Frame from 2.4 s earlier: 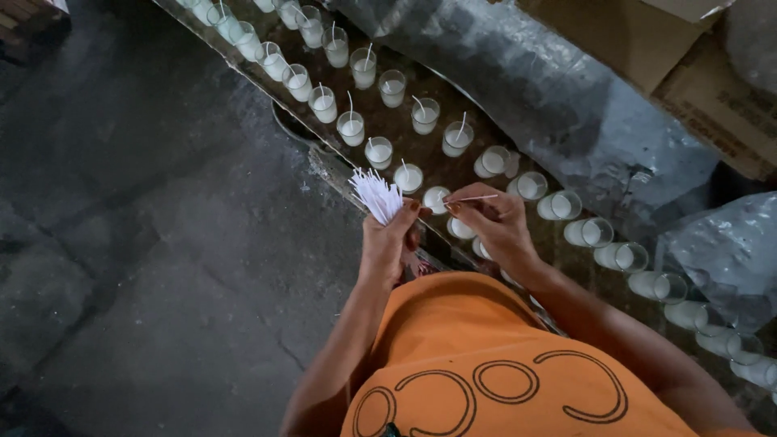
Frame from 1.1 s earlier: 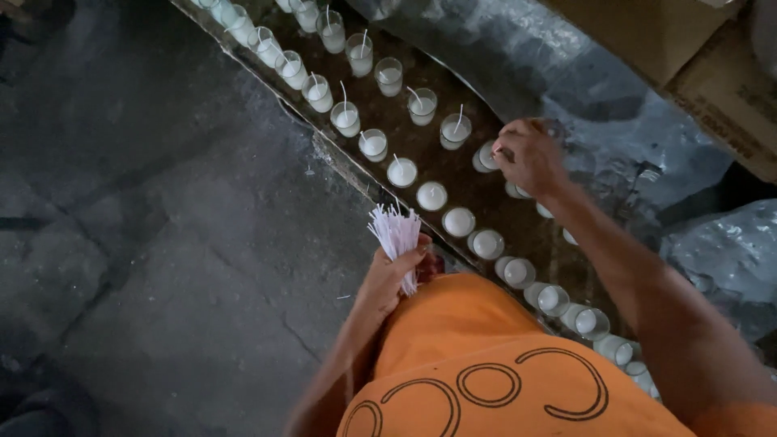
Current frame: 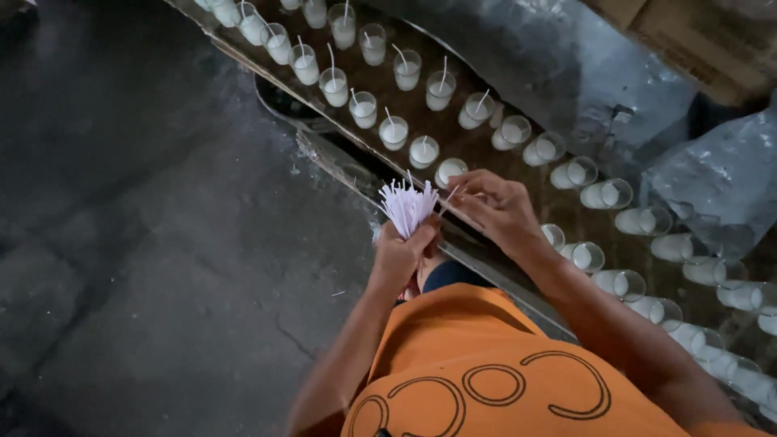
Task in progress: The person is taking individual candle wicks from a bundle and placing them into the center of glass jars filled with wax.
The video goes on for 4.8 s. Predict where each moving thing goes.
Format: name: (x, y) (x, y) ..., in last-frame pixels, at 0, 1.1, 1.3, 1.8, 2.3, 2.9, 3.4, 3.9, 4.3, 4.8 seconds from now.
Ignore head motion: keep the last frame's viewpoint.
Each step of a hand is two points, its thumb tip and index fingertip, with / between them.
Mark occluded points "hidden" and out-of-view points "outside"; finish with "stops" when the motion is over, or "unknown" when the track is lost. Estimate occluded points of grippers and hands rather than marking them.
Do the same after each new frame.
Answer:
bundle of white candle wicks: (408, 210) (383, 214) (398, 208) (404, 212) (392, 217) (403, 214) (425, 214) (439, 214) stops
single white candle wick: (448, 199) (472, 170) (449, 192) (472, 166) (455, 171) hidden hidden (459, 176) stops
left hand: (435, 228)/(432, 234) (411, 219)/(416, 218) (433, 212)/(431, 229) (431, 219)/(428, 227) (416, 230)/(415, 235) (433, 224)/(427, 233) (459, 225)/(459, 234) (474, 221)/(467, 228) (464, 221)/(461, 227) (477, 225)/(474, 235)
right hand: (454, 198)/(455, 199) (471, 174)/(465, 171) (452, 193)/(451, 187) (468, 181)/(466, 176) (459, 163)/(461, 165) (460, 173)/(461, 167) (465, 205)/(462, 201) (468, 216)/(467, 211) (475, 214)/(470, 208) (475, 213)/(466, 206)

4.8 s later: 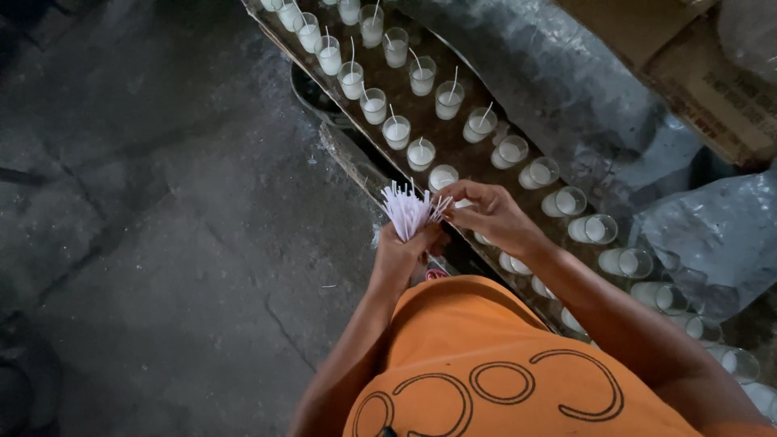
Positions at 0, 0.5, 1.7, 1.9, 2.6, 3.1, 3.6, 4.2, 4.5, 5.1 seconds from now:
bundle of white candle wicks: (409, 211) (412, 217) (379, 208) (354, 217) (388, 212) (390, 219) (400, 216) (412, 215) (395, 216) (417, 206)
single white candle wick: (443, 206) (470, 193) (435, 220) (445, 215) (478, 196) (468, 201) stops
single white candle wick: hidden hidden hidden hidden hidden hidden hidden hidden (441, 201) (472, 205)
left hand: (443, 225)/(439, 235) (447, 232)/(439, 241) (413, 216)/(411, 232) (385, 214)/(376, 234) (409, 224)/(401, 238) (408, 234)/(407, 236) (422, 232)/(421, 236) (433, 233)/(431, 241) (415, 236)/(414, 248) (456, 223)/(452, 225)
right hand: (445, 215)/(439, 207) (463, 200)/(462, 197) (470, 222)/(461, 219) (505, 200)/(498, 195) (480, 194)/(476, 193) (472, 194)/(474, 194) (478, 199)/(469, 185) (431, 219)/(427, 218) (470, 187)/(467, 190) (474, 204)/(485, 186)

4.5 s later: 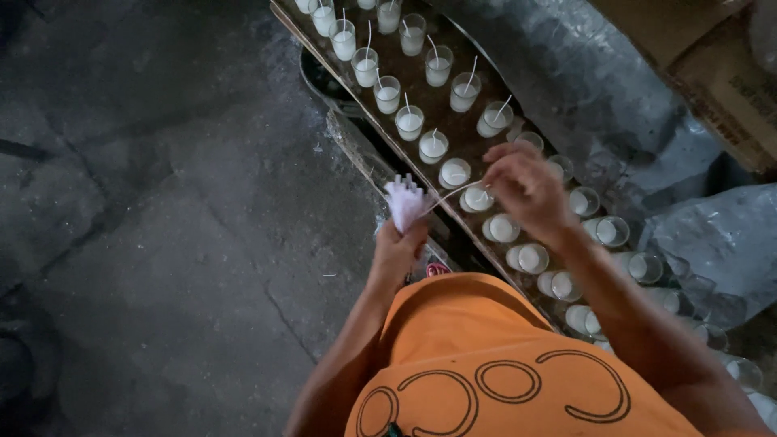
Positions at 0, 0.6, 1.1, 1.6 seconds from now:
bundle of white candle wicks: (407, 204) (430, 195) (451, 197) (413, 219)
single white candle wick: (455, 192) (486, 196) (514, 201) (546, 143)
left hand: (426, 226)/(424, 237) (470, 215)/(465, 216) (484, 220)/(482, 222) (435, 229)/(434, 243)
right hand: (486, 179)/(483, 181) (489, 195)/(501, 178) (509, 201)/(506, 196) (541, 143)/(545, 139)

